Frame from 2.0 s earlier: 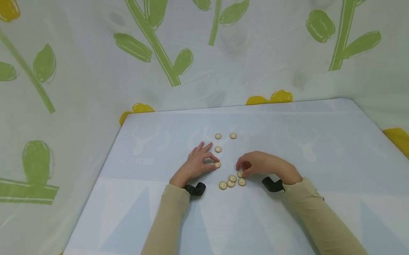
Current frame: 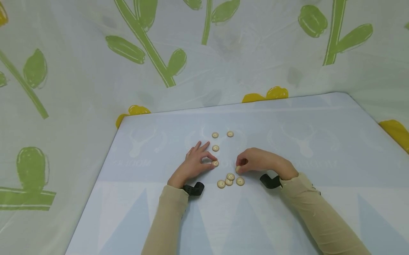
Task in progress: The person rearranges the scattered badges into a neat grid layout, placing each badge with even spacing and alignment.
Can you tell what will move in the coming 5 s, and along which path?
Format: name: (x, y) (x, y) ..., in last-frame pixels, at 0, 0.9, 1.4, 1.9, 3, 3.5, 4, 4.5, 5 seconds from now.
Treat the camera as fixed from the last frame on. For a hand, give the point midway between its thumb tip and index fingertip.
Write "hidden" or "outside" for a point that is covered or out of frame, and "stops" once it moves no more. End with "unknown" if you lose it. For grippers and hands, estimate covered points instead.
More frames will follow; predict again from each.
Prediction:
round cream badge: (238, 169) (238, 161) (239, 158) (236, 155) (233, 147) stops
right hand: (238, 172) (236, 161) (238, 160) (235, 156) (232, 149) stops

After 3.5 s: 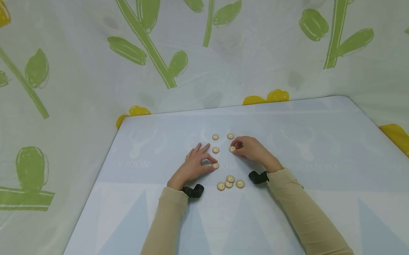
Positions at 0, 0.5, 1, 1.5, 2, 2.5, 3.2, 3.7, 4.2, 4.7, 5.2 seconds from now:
right hand: (232, 150) (232, 150) (232, 150) (232, 151) (232, 151) (232, 150) (237, 146) (242, 141) (240, 150) (238, 157) (232, 170)

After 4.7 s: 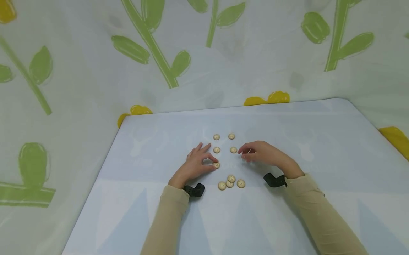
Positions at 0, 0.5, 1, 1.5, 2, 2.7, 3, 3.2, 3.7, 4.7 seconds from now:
round cream badge: (231, 178) (231, 178) (230, 179) (229, 182) (231, 179) (239, 170) (244, 164) (244, 163) (242, 164) (238, 163)
right hand: (239, 157) (233, 170) (229, 180) (229, 184) (230, 181) (239, 170) (243, 166) (244, 164) (242, 165) (237, 163)

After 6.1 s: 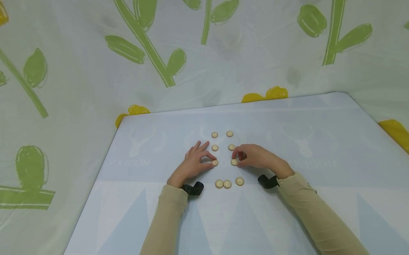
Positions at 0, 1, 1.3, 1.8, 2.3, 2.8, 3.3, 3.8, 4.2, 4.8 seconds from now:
round cream badge: (240, 181) (240, 181) (240, 181) (240, 181) (240, 181) (240, 181) (240, 181) (240, 181) (239, 179) (236, 170)
right hand: (234, 163) (233, 164) (233, 164) (233, 164) (239, 158) (238, 173) (239, 180) (240, 182) (239, 179) (235, 170)

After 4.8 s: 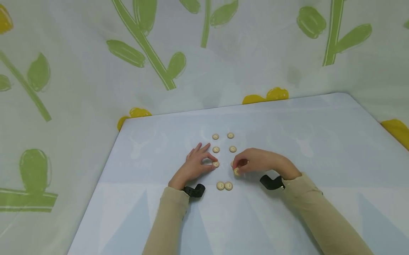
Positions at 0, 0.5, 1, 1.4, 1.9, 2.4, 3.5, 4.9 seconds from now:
round cream badge: (236, 171) (238, 157) (246, 150) (248, 147) (247, 142) (246, 138) (245, 133) (245, 133)
right hand: (235, 171) (237, 157) (245, 150) (247, 148) (247, 142) (246, 138) (245, 133) (245, 135)

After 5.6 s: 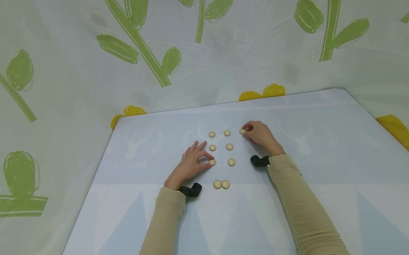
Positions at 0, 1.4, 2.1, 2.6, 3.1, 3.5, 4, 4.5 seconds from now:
right hand: (242, 132) (243, 131) (241, 128) (240, 143) (230, 164) (226, 181) (225, 185) (226, 185)

